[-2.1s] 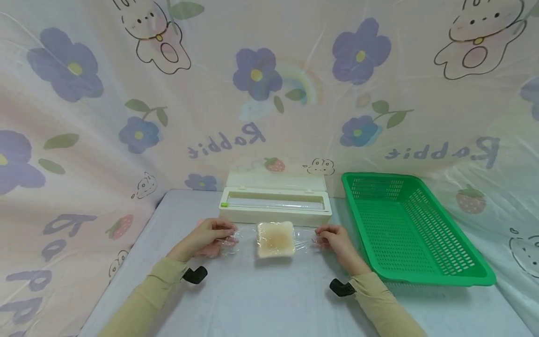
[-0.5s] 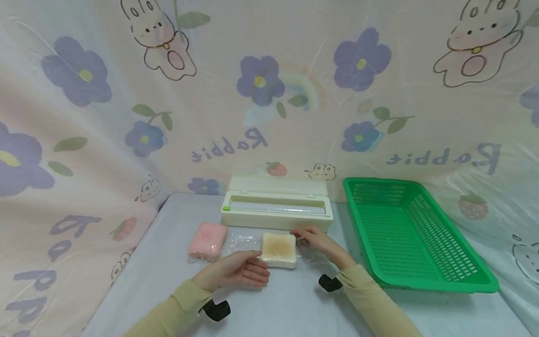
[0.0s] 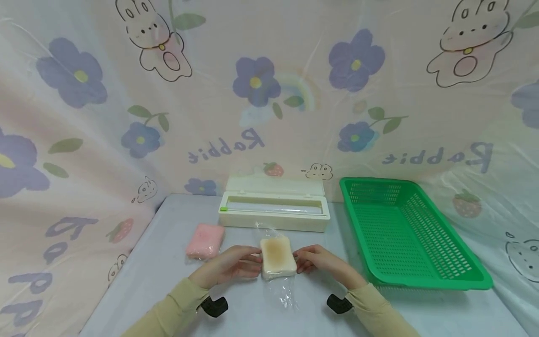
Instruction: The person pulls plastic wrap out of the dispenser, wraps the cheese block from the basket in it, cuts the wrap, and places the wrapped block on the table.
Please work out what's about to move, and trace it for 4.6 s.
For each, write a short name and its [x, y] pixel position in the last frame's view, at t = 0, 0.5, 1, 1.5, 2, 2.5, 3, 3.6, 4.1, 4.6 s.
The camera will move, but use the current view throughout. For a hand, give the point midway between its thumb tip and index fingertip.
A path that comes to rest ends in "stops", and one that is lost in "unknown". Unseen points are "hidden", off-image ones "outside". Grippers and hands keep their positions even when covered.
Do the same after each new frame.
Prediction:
left hand: [262, 255] [265, 258] [265, 258] [265, 259] [265, 261] [266, 262] [266, 263] [267, 262] [270, 227] [273, 232]
right hand: [297, 257] [299, 264] [284, 287] [269, 309] [278, 298] [277, 261] [284, 244] [287, 245] [291, 272] [300, 260]

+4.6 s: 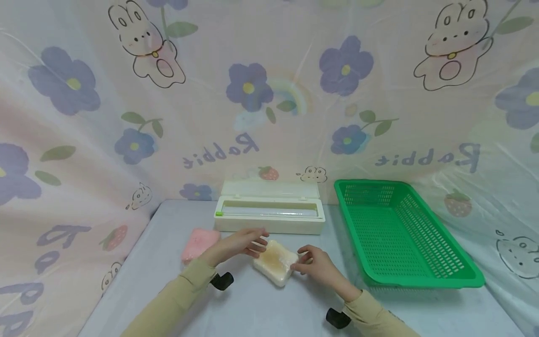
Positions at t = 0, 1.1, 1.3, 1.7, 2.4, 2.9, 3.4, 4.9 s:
left hand: [268, 235] [263, 248] [266, 251] [270, 258] stops
right hand: [296, 262] [280, 248] [280, 248] [282, 249] [277, 298] [276, 300] [273, 266] [275, 249]

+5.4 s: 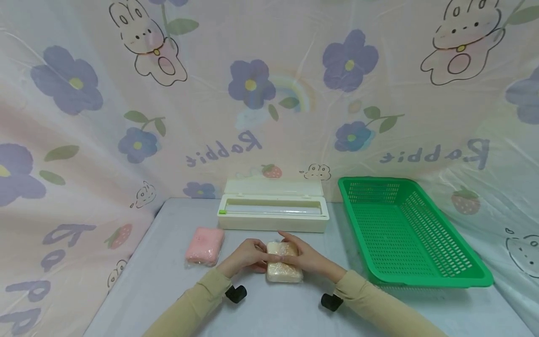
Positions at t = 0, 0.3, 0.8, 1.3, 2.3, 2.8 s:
cream cheese block in plastic wrap: [284, 262] [283, 262] [282, 262] [274, 257] [251, 247] [249, 249]
left hand: [276, 258] [276, 259] [275, 256] [280, 253] [242, 244] [235, 245]
right hand: [281, 245] [286, 244] [294, 250] [290, 240] [271, 248] [269, 248]

